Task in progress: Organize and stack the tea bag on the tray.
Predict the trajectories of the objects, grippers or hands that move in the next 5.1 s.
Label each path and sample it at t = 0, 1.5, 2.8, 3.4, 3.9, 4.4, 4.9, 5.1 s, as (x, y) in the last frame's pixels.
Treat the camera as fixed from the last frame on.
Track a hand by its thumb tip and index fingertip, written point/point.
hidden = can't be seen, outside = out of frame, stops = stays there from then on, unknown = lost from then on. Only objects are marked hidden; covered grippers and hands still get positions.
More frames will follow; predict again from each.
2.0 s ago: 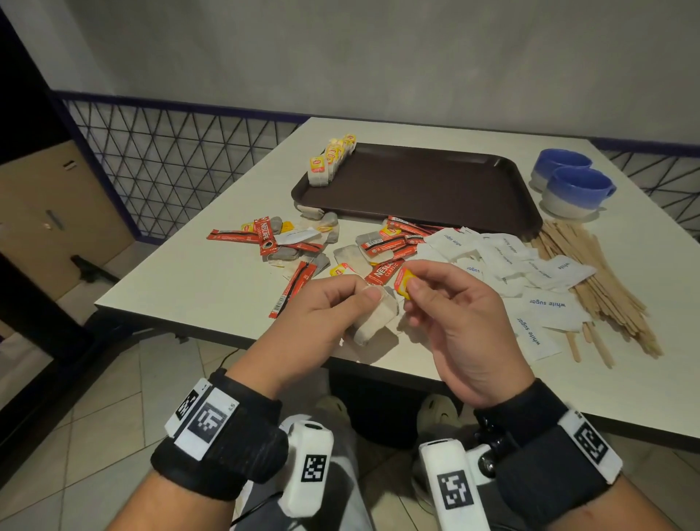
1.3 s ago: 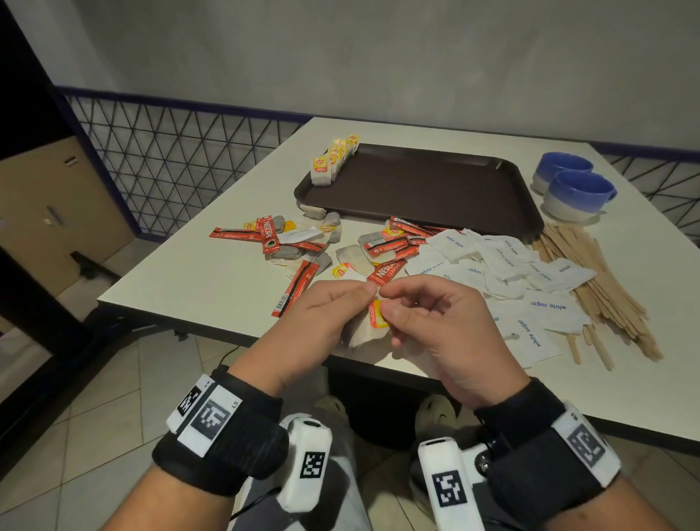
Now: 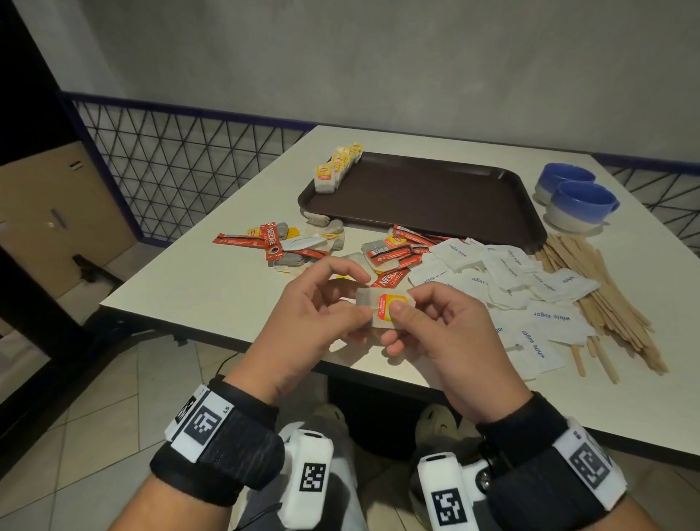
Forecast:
tea bag with yellow tag: (384, 308) (394, 312) (308, 271) (311, 279) (310, 282) (315, 278) (306, 281) (302, 278)
small yellow tea tag: hidden hidden (349, 321) (348, 345) (362, 343) (327, 285) (306, 263) (302, 264)
left hand: (373, 313)/(368, 285) (381, 319)/(378, 316) (310, 265)/(316, 268) (313, 268)/(318, 267) (318, 269)/(322, 271) (315, 271)/(322, 263) (295, 250)/(315, 266) (304, 262)/(307, 259)
right hand: (398, 304)/(394, 309) (387, 314)/(395, 309) (359, 333)/(352, 317) (341, 386)/(358, 355) (370, 336)/(373, 341) (339, 270)/(339, 274) (324, 257)/(322, 259) (316, 253)/(324, 242)

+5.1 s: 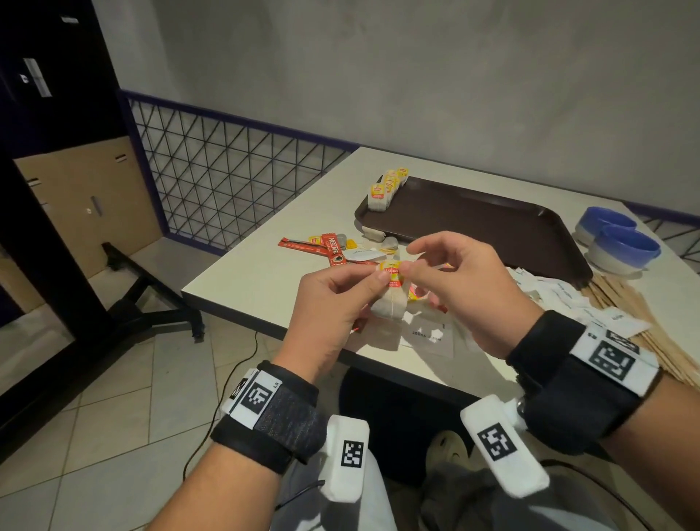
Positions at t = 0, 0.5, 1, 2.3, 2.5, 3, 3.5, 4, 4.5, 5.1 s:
tea bag with yellow tag: (389, 287) (392, 227) (375, 197) (378, 204) stops
small yellow tea tag: (392, 274) (391, 214) (375, 189) (379, 196) stops
tea bag with yellow tag: (415, 284) (415, 284) (415, 284) (410, 283) (408, 287) (460, 266) (467, 309) (456, 320) (448, 328) (449, 315)
left hand: (392, 273)/(390, 270) (318, 236)/(325, 236) (317, 245)/(323, 253) (316, 245)/(322, 254) (315, 247)/(321, 254) (370, 253)/(372, 254) (460, 303)/(468, 305) (457, 294)/(455, 310) (454, 295)/(458, 309) (464, 325)/(464, 305)
right hand: (401, 266)/(406, 257) (396, 231)/(405, 233) (383, 200)/(383, 197) (404, 305)/(412, 283) (404, 297)/(408, 281) (474, 269)/(463, 252) (483, 306)/(468, 316) (476, 314)/(471, 307) (472, 317)/(470, 321) (472, 317)/(467, 311)

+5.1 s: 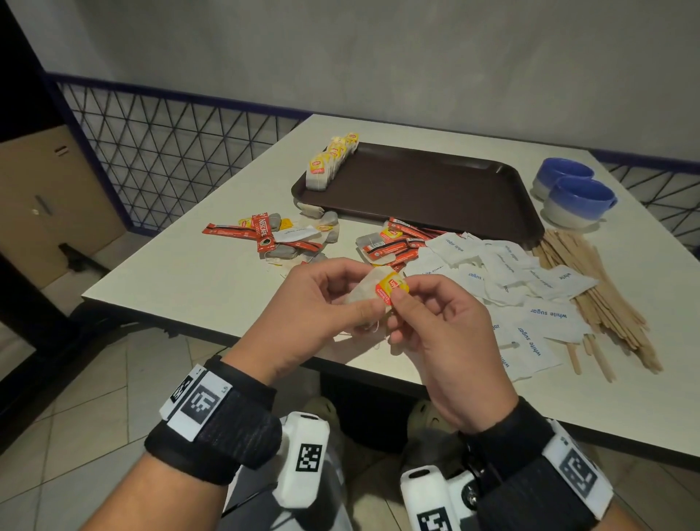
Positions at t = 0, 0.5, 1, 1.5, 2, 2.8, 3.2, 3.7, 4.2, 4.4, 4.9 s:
tea bag with yellow tag: (372, 294) (361, 309) (323, 267) (299, 260) (292, 266) (352, 328) (349, 334) (357, 318) (372, 305) (376, 302) (393, 303)
left hand: (383, 304)/(387, 282) (363, 269)/(367, 274) (305, 234)/(316, 242) (273, 228)/(287, 232) (283, 230)/(303, 235) (382, 296)/(374, 291) (369, 270)/(378, 295) (376, 274)/(371, 290) (369, 310)/(368, 282) (385, 311)/(372, 296) (386, 308)/(386, 304)
right hand: (396, 294)/(391, 288) (387, 302)/(382, 294) (357, 338)/(360, 337) (367, 333)/(371, 329) (362, 329)/(357, 326) (397, 302)/(382, 296) (375, 317)/(374, 312) (383, 306)/(377, 310) (394, 298)/(385, 297) (395, 294)/(390, 298) (393, 299)/(392, 297)

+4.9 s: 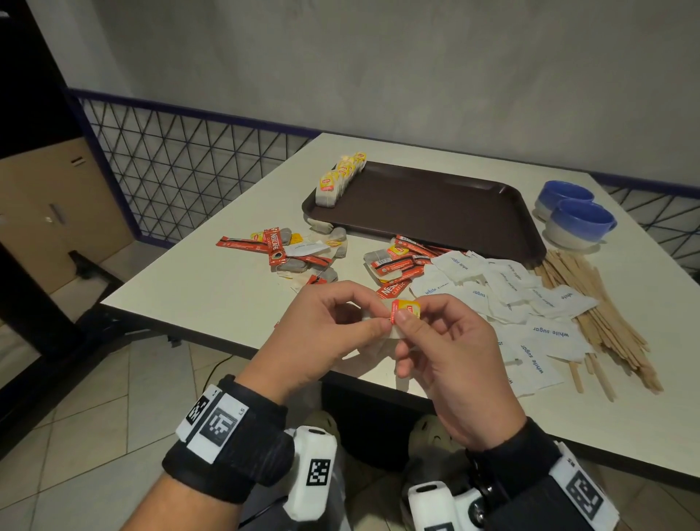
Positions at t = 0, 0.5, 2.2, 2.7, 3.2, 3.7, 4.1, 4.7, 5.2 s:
tea bag with yellow tag: (401, 317) (399, 322) hidden hidden hidden (369, 163) stops
tea bag with yellow tag: (319, 226) (319, 226) (319, 226) (319, 226) (319, 226) (313, 224) (306, 222) (308, 273) (337, 298)

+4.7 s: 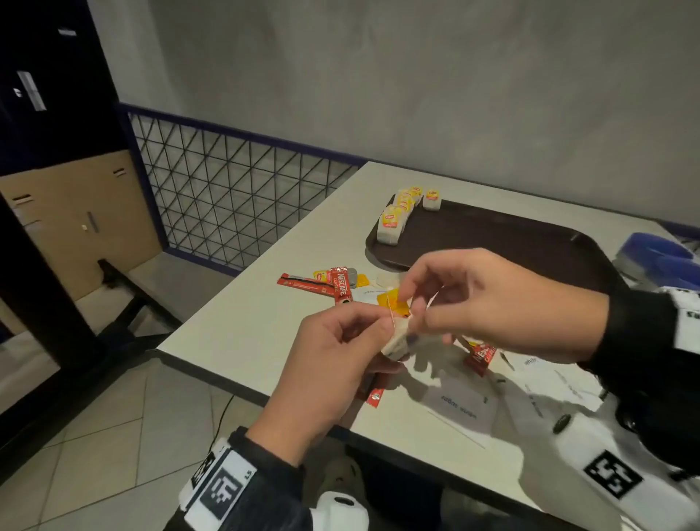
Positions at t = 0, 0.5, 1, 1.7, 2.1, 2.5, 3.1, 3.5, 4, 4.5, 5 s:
tea bag with yellow tag: (397, 334) (429, 366) (418, 359) (399, 349) (385, 344) (389, 346) (387, 333) (378, 326) (372, 328) (371, 324) (383, 318)
left hand: (388, 323)/(399, 322) (428, 342)/(444, 338) (422, 337)/(416, 320) (404, 334)/(393, 314) (419, 320)/(383, 344) (384, 300)/(412, 329) (411, 345)/(404, 345) (397, 324)/(402, 328) (396, 326)/(402, 324) (379, 325)/(390, 344) (387, 320)/(388, 320)
right hand: (407, 324)/(402, 304) (434, 346)/(427, 346) (438, 340)/(439, 317) (421, 333)/(426, 331) (421, 337)/(426, 329) (419, 336)/(420, 329) (420, 325)/(423, 314) (424, 335)/(428, 321) (433, 329)/(436, 317) (451, 307)/(458, 297) (450, 368)/(455, 365)

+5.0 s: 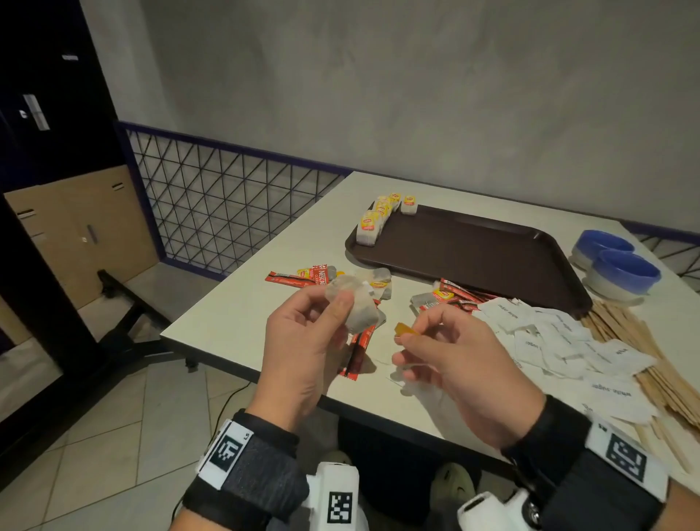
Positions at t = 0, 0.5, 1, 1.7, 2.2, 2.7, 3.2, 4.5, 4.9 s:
tea bag with yellow tag: (355, 305) (345, 308) (347, 316) (354, 316) (366, 308) (353, 301) (352, 300) (385, 358) (391, 356)
left hand: (350, 300)/(352, 301) (337, 287)/(343, 296) (345, 290)/(350, 308) (354, 300)/(358, 308) (373, 323)/(367, 295) (361, 317)/(351, 284) (360, 321)/(357, 284) (379, 358)/(401, 344) (388, 370)/(380, 336)
right hand: (405, 340)/(410, 338) (405, 356)/(414, 353) (393, 381)/(395, 378) (409, 380)/(391, 367) (414, 374)/(400, 359) (390, 400)/(391, 366) (395, 379)/(383, 385) (409, 329)/(401, 315) (410, 326)/(398, 317)

